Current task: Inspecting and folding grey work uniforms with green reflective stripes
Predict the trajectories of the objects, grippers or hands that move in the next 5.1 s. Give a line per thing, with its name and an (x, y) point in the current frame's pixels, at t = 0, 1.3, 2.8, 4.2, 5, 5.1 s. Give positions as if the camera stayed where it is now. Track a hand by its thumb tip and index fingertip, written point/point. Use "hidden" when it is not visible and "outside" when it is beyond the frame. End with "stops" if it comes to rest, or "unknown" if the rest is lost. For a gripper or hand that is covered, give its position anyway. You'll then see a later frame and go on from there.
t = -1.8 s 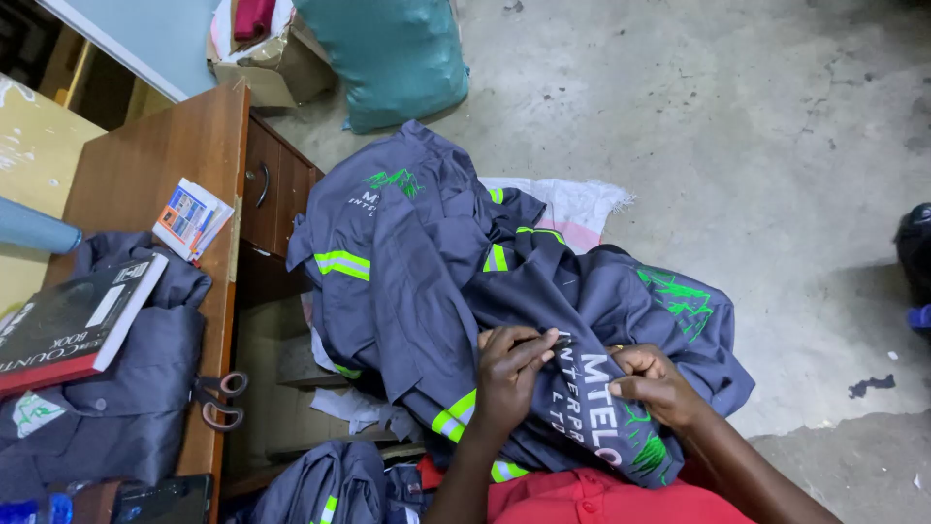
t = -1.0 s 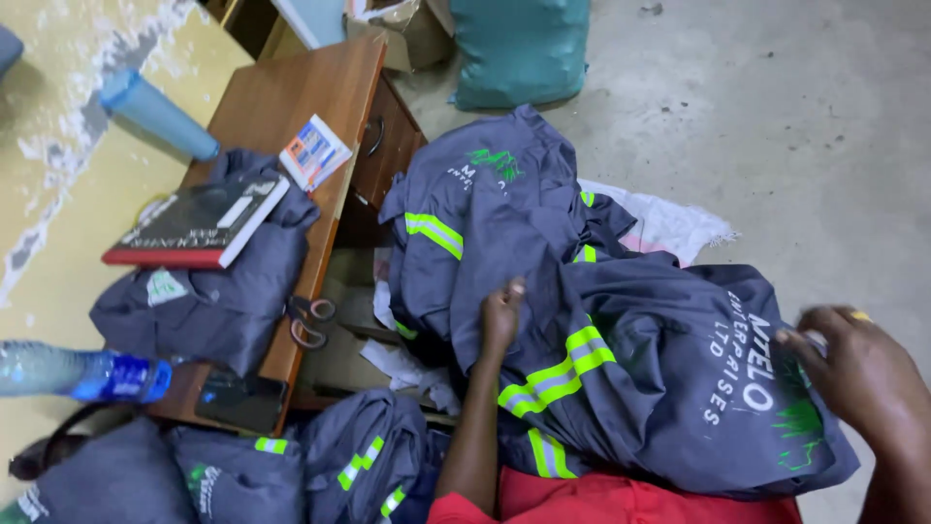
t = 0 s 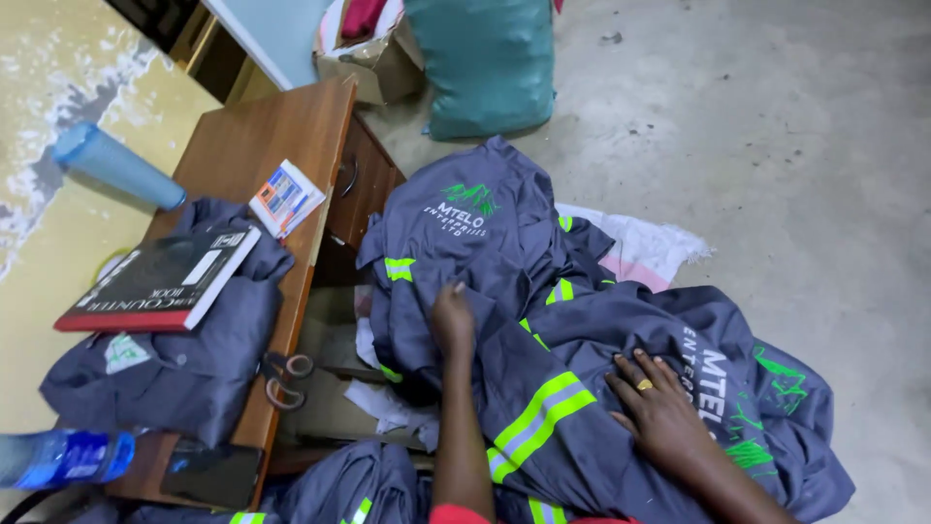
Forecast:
grey work jacket with green stripes and logo: (458, 255) (632, 373) (610, 385) (609, 375) stops
small black thread snips: hidden (614, 511) (633, 460) hidden hidden hidden
left hand: (459, 293)/(459, 295) (613, 508)/(632, 509) (646, 472)/(654, 440) (631, 482)/(644, 459) (635, 497)/(641, 463) (637, 496)/(642, 461)
right hand: (608, 418)/(605, 378) (768, 421)/(723, 391) (671, 457)/(673, 426) (687, 445)/(669, 428) stops

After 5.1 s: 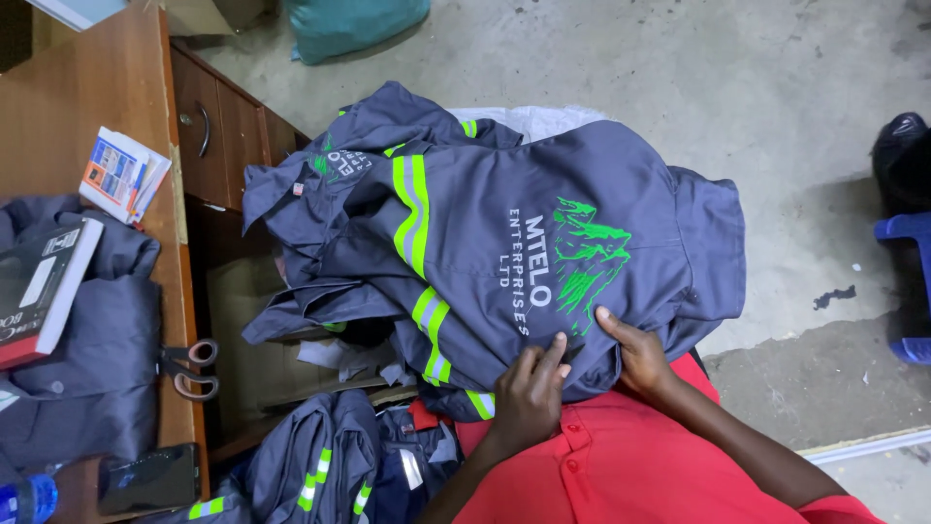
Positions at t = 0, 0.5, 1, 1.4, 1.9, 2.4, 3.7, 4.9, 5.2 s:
small black thread snips: hidden hidden hidden (561, 343) (538, 329) (516, 315) (527, 311) (525, 302) (532, 304)
left hand: (564, 368)/(562, 337) (562, 359)/(567, 337) (559, 359)/(564, 335) (565, 361)/(563, 332) (529, 336)/(529, 310) (508, 324)/(509, 300) (517, 317)/(518, 295) (517, 313)/(520, 293) (525, 311)/(527, 285)
right hand: (600, 311)/(584, 296) (599, 313)/(582, 300) (600, 313)/(584, 300) (584, 329)/(571, 328) (599, 320)/(579, 322) (603, 353)/(576, 318) (601, 359)/(575, 330) (610, 323)/(577, 300) (605, 340)/(583, 303)

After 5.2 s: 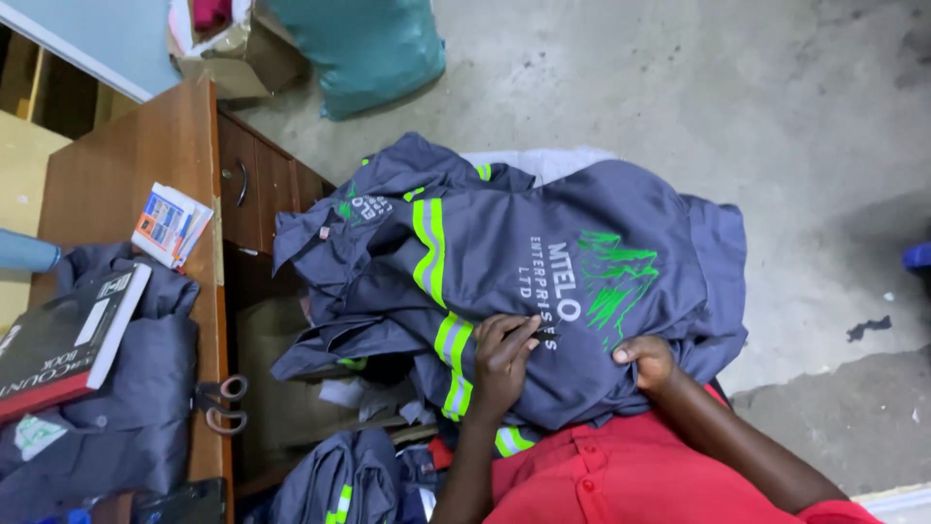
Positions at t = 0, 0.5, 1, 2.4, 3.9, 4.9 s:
grey work jacket with green stripes and logo: (535, 288) (535, 289) (539, 292) (543, 287) (557, 289) (556, 288)
small black thread snips: (544, 333) (537, 324) (548, 326) (536, 320) (545, 312) (570, 312)
left hand: (537, 339)/(539, 315) (531, 330)/(528, 309) (540, 328)/(545, 315) (525, 326)/(526, 311) (536, 325)/(537, 303) (561, 321)/(562, 299)
right hand: (623, 372)/(600, 335) (618, 374)/(596, 352) (619, 377)/(596, 355) (624, 366)/(595, 336) (596, 336)/(581, 331) (610, 316)/(581, 310)

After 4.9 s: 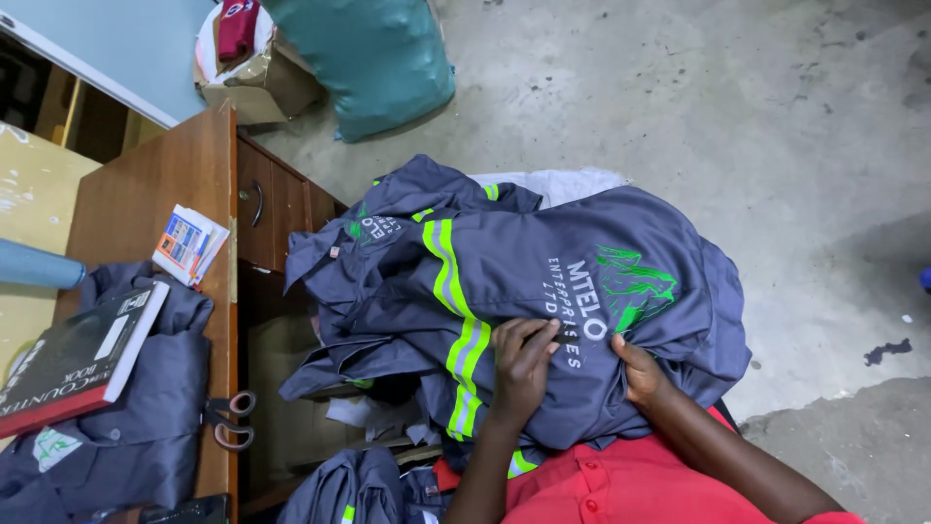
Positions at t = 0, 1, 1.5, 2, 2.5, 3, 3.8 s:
right hand: (609, 336)/(581, 330) (598, 353)/(582, 344) (595, 360)/(583, 356) (592, 359)/(580, 348) (591, 363)/(577, 349) (612, 332)/(589, 327) (604, 353)/(590, 346)

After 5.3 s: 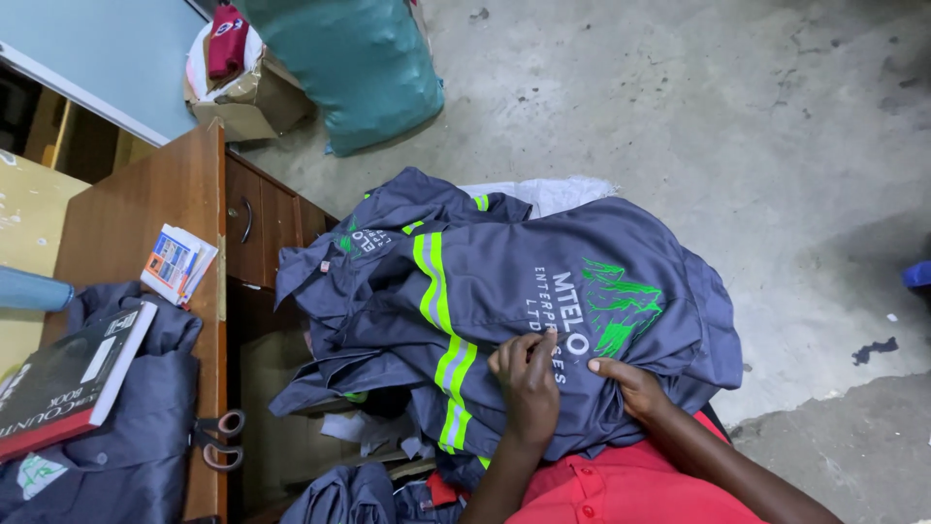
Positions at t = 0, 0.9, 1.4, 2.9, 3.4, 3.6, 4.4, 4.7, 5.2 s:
small black thread snips: (560, 338) (568, 368) (567, 359) (568, 350) (566, 352) (567, 354) (578, 374) (580, 367) (571, 363)
left hand: (547, 347)/(557, 331) (556, 372)/(563, 351) (559, 373)/(560, 349) (552, 361)/(559, 344) (553, 363)/(558, 346) (559, 363)/(560, 346) (568, 388)/(569, 361) (573, 376)/(578, 356) (567, 379)/(566, 358)
right hand: (592, 366)/(577, 362) (639, 375)/(599, 362) (615, 380)/(602, 369) (613, 382)/(595, 381) (616, 394)/(596, 396) (616, 397)/(598, 380) stops

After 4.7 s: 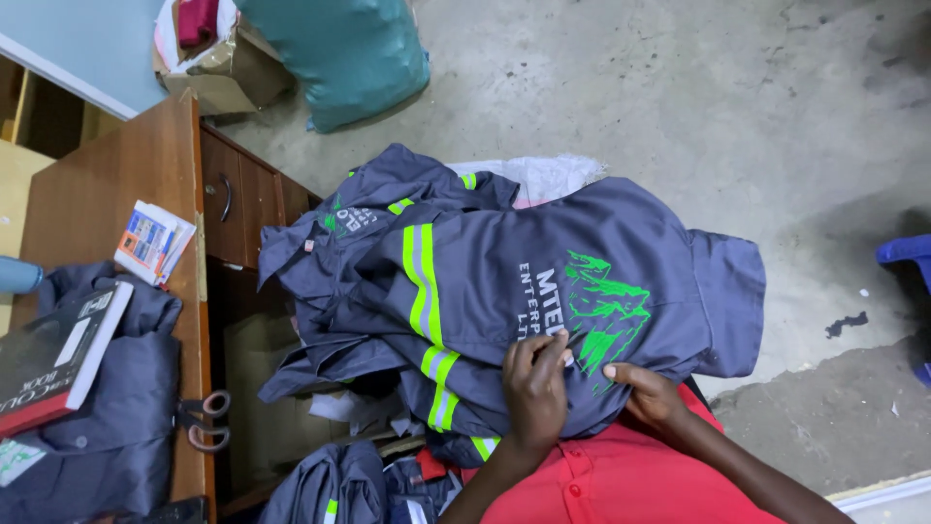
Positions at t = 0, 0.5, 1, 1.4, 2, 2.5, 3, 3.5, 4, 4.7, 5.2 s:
small black thread snips: (569, 341) (560, 337) (574, 347) (572, 352) (571, 350) (570, 348) (518, 329) (514, 310) (519, 329) (518, 335) (509, 335)
left hand: (562, 349)/(567, 329) (556, 352)/(555, 331) (565, 361)/(564, 336) (569, 366)/(567, 340) (559, 362)/(568, 340) (561, 360)/(565, 339) (515, 341)/(514, 319) (507, 325)/(507, 304) (515, 342)/(516, 321) (511, 344)/(514, 324) (500, 343)/(505, 325)
right hand: (607, 371)/(586, 356) (603, 371)/(582, 355) (602, 367)/(580, 352) (602, 369)/(578, 358) (600, 371)/(578, 360) (601, 371)/(581, 362) (614, 373)/(583, 343) (572, 340)/(551, 341) (603, 361)/(582, 348) stops

